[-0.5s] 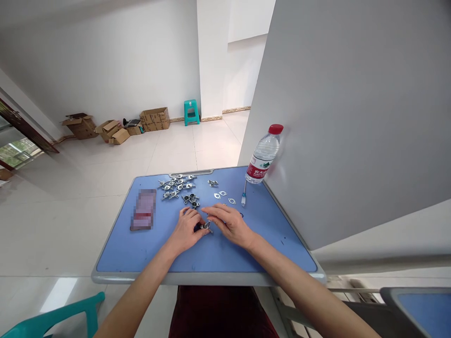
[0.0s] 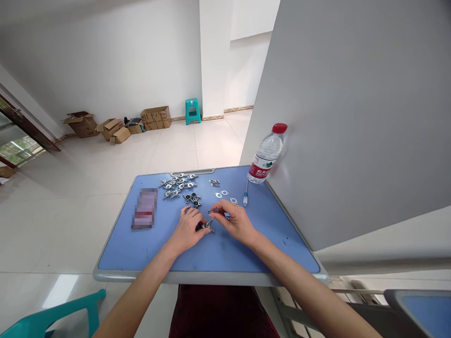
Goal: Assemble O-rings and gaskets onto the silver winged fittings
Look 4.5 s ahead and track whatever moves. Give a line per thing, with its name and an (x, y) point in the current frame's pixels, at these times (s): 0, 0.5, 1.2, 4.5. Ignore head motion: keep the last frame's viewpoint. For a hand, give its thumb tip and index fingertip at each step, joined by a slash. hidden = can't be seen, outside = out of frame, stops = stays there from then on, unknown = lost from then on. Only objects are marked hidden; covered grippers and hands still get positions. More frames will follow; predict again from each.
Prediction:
small thin screwdriver: (218, 215) (215, 216) (212, 219) (237, 191)
right hand: (211, 213)/(210, 213) (214, 211)/(209, 215) (213, 213)/(205, 213) (232, 193)/(232, 195)

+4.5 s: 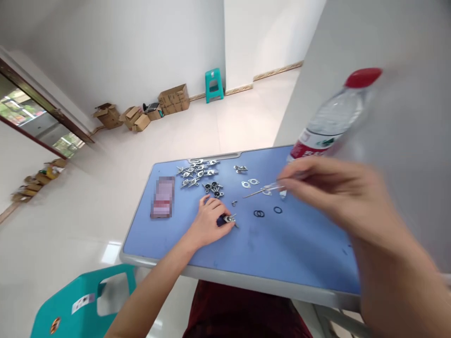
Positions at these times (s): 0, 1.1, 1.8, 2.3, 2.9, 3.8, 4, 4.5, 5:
small thin screwdriver: (276, 184) (241, 209) (246, 188) (243, 184) (245, 183) (246, 180) (249, 187) (258, 188) (255, 187)
silver winged fitting: (229, 219) (228, 219) (225, 216) (191, 184) hidden hidden hidden hidden hidden
left hand: (233, 221)/(230, 220) (232, 221)/(228, 221) (229, 217)/(224, 217) (194, 189)/(191, 189) (206, 176)/(204, 178) (213, 191)/(222, 186) (211, 190)/(219, 188) (202, 200)/(210, 197) (216, 200)/(221, 195)
right hand: (268, 187)/(267, 190) (238, 205)/(237, 212) (247, 176)/(249, 185) (248, 172)/(247, 180) (250, 172)/(248, 180) (251, 170)/(249, 176) (253, 168)/(252, 178) (259, 164)/(258, 179) (258, 164)/(259, 177)

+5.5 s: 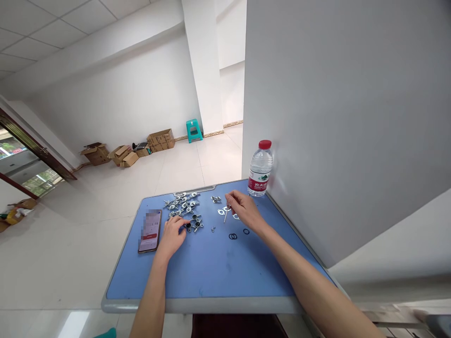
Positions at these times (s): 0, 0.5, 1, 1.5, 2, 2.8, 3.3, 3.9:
small thin screwdriver: (227, 211) (227, 212) (242, 203) hidden hidden hidden hidden (222, 205)
silver winged fitting: (188, 226) (192, 245) (208, 244) stops
bunch of small screws: (216, 199) (216, 199) (216, 199) (216, 199) (216, 199) (212, 198) (206, 208) (207, 210)
left hand: (182, 229)/(191, 225) (190, 250)/(194, 246) (207, 244)/(206, 239) (199, 231)/(203, 237) (195, 232)/(200, 236) stops
right hand: (225, 195)/(228, 205) (226, 194)/(230, 204) (240, 188)/(237, 193) (232, 206)/(228, 209) (237, 212)/(235, 210) (213, 196)/(213, 193) (206, 208)/(207, 207) (216, 205)/(216, 206)

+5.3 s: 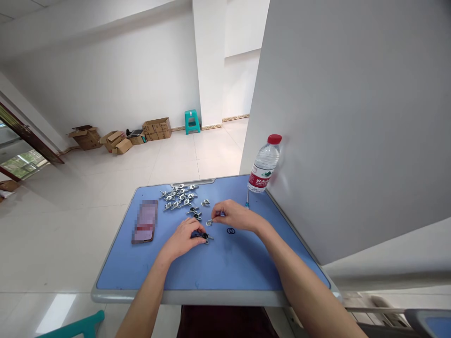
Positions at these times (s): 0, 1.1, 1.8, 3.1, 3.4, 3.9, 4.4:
small thin screwdriver: (221, 215) (230, 203) hidden (217, 222) (215, 225) (218, 230) (226, 219)
oval silver gasket: (209, 223) hidden (235, 210) stops
black rubber O-ring: (230, 230) (230, 230) (229, 229) (209, 228) (207, 232) (206, 235) hidden
right hand: (216, 219)/(213, 223) (228, 206)/(223, 210) (233, 229)/(229, 228) (214, 224)/(210, 227) (212, 226)/(207, 229) (216, 232)/(210, 238) (222, 220)/(216, 223)

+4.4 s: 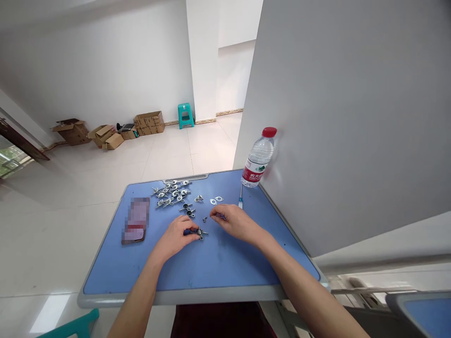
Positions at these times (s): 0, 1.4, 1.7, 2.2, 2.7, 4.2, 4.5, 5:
small thin screwdriver: (219, 216) (215, 223) (222, 216) (224, 210) hidden (210, 217) (208, 224) (208, 226)
oval silver gasket: (228, 206) (228, 206) (228, 206) (228, 206) (228, 206) (198, 220) (195, 222) (192, 220)
left hand: (200, 235)/(201, 234) (196, 234)/(198, 232) (194, 231)/(197, 231) (189, 223)/(192, 226) (188, 223)/(192, 227) (196, 221)/(195, 227) stops
right hand: (215, 216)/(210, 220) (217, 222)/(206, 225) (221, 214)/(214, 217) (223, 210)/(218, 214) (232, 201)/(226, 203) (199, 218)/(201, 221) (206, 221)/(195, 220) (206, 221)/(200, 226)

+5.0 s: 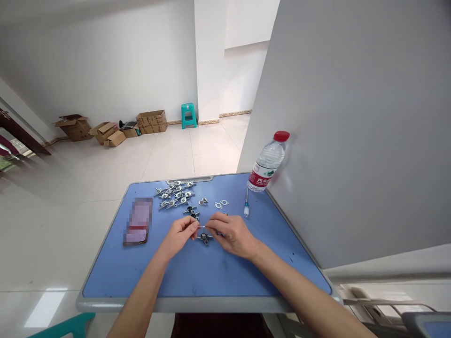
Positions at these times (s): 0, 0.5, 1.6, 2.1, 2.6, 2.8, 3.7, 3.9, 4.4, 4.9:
oval silver gasket: (198, 223) (201, 232) (206, 236) (204, 238) (205, 239) stops
left hand: (201, 222)/(198, 231) (201, 242)/(204, 220) (203, 232)/(205, 237) (202, 236)/(205, 237) (201, 241)/(202, 238) (204, 246)/(203, 240) (206, 245)/(203, 243) (206, 247)/(203, 242) stops
right hand: (212, 225)/(206, 230) (215, 227)/(209, 232) (212, 237)/(214, 237) (212, 231)/(206, 235) (215, 232)/(210, 238) (219, 235)/(210, 242) (216, 242)/(218, 248) (214, 240)/(218, 247) (214, 234)/(206, 237) (213, 232)/(211, 239)

